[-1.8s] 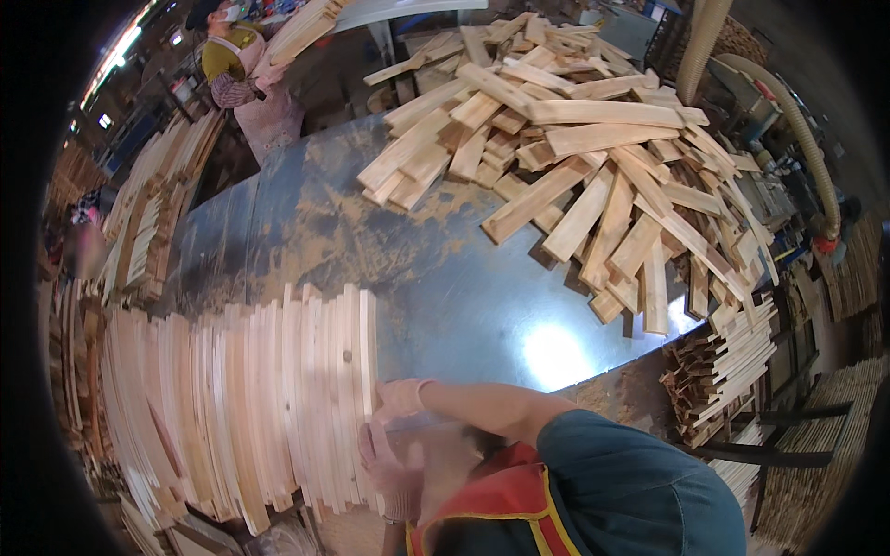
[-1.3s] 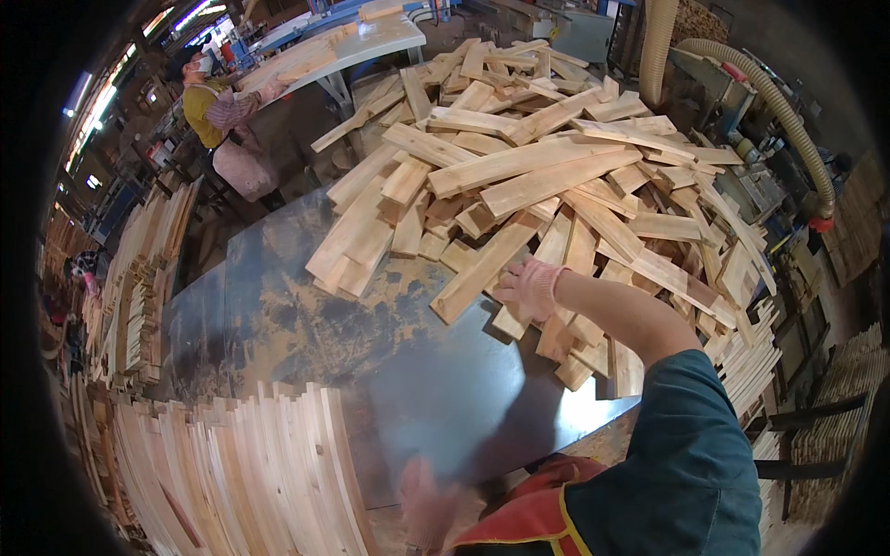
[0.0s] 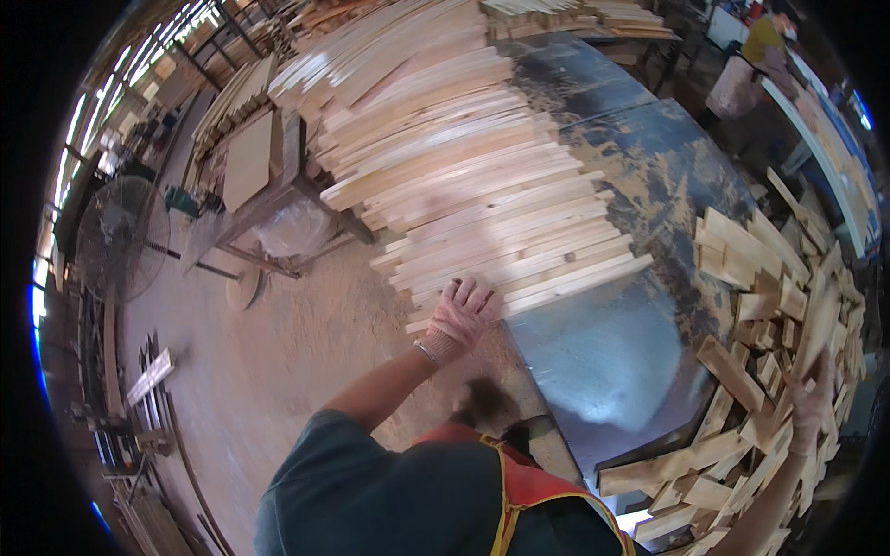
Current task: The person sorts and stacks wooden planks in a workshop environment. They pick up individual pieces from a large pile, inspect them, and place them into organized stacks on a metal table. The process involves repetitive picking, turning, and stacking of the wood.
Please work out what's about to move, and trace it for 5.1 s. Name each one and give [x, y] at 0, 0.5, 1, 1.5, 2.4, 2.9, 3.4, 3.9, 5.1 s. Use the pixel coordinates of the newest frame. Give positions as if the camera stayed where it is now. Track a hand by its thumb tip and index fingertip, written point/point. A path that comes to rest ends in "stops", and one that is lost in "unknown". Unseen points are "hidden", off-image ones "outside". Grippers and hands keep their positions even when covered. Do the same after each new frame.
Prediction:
light wooden plank: [816, 334] [589, 344] [609, 342] hidden hidden hidden hidden hidden hidden
knotted wooden plank: hidden [617, 369] [639, 346] [610, 317] hidden hidden hidden hidden hidden
bundle of aligned planks: [517, 261] [517, 261] [554, 302] [544, 297] [612, 296] [489, 266] [460, 217] [460, 217] [549, 268]
narrow wooden plank: hidden hidden hidden hidden [491, 199] [491, 199] [479, 188] [449, 145] hidden
left hand: [489, 325]/[498, 298] [396, 243]/[397, 244] [454, 309]/[448, 301] [537, 265]/[515, 251] [553, 248]/[560, 187] [456, 246]/[466, 231] [424, 215]/[429, 235] [423, 197]/[434, 166] [430, 271]/[437, 284]
right hand: [799, 379]/[823, 351] [643, 312]/[631, 320] [621, 367]/[658, 356] [591, 321]/[611, 322] [662, 364]/[671, 338] [550, 358]/[565, 343] [571, 305]/[605, 302] [448, 253]/[481, 204] [544, 337]/[573, 343]

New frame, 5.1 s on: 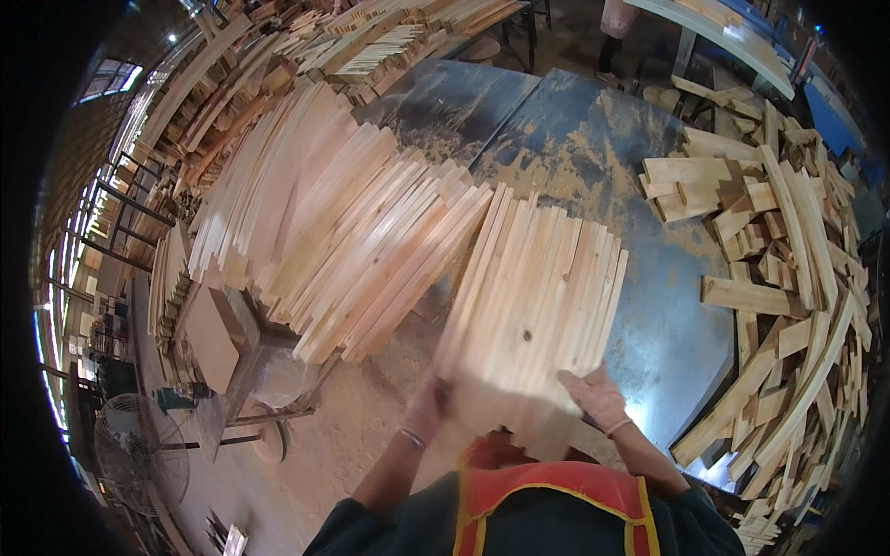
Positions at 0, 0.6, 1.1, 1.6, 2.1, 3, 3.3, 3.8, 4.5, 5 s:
bundle of aligned planks: [533, 313] [574, 244] [527, 108] [486, 91] stops
bunch of wide planks: hidden hidden [679, 152] [679, 152] [701, 156] [570, 235] [548, 271] [523, 297] hidden hidden
wide yellowish plank: hidden hidden [696, 157] [696, 157] [694, 176] [637, 281] [575, 283] [537, 292] hidden hidden
left hand: [429, 368]/[441, 375] [526, 300]/[510, 293] [475, 117]/[476, 120] [556, 106]/[559, 83] [700, 137]/[696, 126] [522, 283]/[531, 275] [486, 366]/[481, 345] [415, 341]/[419, 308] [459, 351]/[464, 307] [577, 336]/[567, 287]
right hand: [562, 377]/[590, 360] [606, 324]/[620, 318] [539, 116]/[559, 133] [678, 135]/[704, 149] [709, 160]/[719, 187] [625, 287]/[634, 281] [563, 294]/[589, 272] [510, 304]/[553, 284] [750, 385]/[770, 393] [793, 383]/[808, 398]

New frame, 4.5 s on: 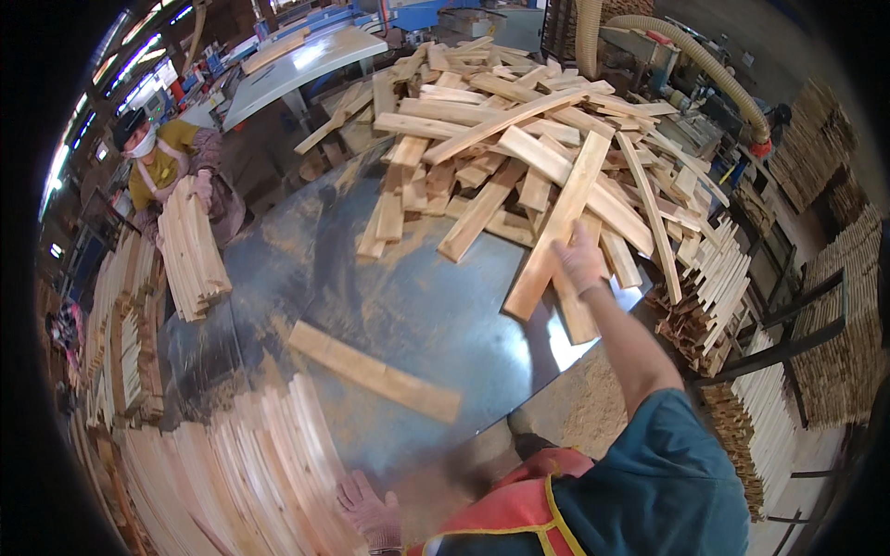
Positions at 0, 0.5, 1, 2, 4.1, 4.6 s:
tan wooden plank: [375, 371] [370, 370] [349, 410] hidden hidden hidden
broad flat plank: [559, 225] [554, 235] [486, 308] [471, 276] hidden hidden
pale curved plank: hidden hidden [561, 113] [635, 154] [521, 127] [521, 127]
slim pale plank: [651, 211] [651, 211] [651, 211] [651, 211] [465, 294] [342, 437]
straight yellowish plank: hidden hidden hidden hidden [499, 265] [462, 289]
left hand: [391, 495]/[353, 472] [423, 393]/[376, 381] [375, 447]/[367, 432] [485, 374]/[443, 352] [483, 358]/[469, 343] [378, 474]/[340, 461]
right hand: [547, 247]/[568, 224] [575, 193]/[601, 177] [507, 321]/[506, 291] [640, 244]/[647, 238] [524, 366]/[513, 348] [514, 307]/[502, 277]

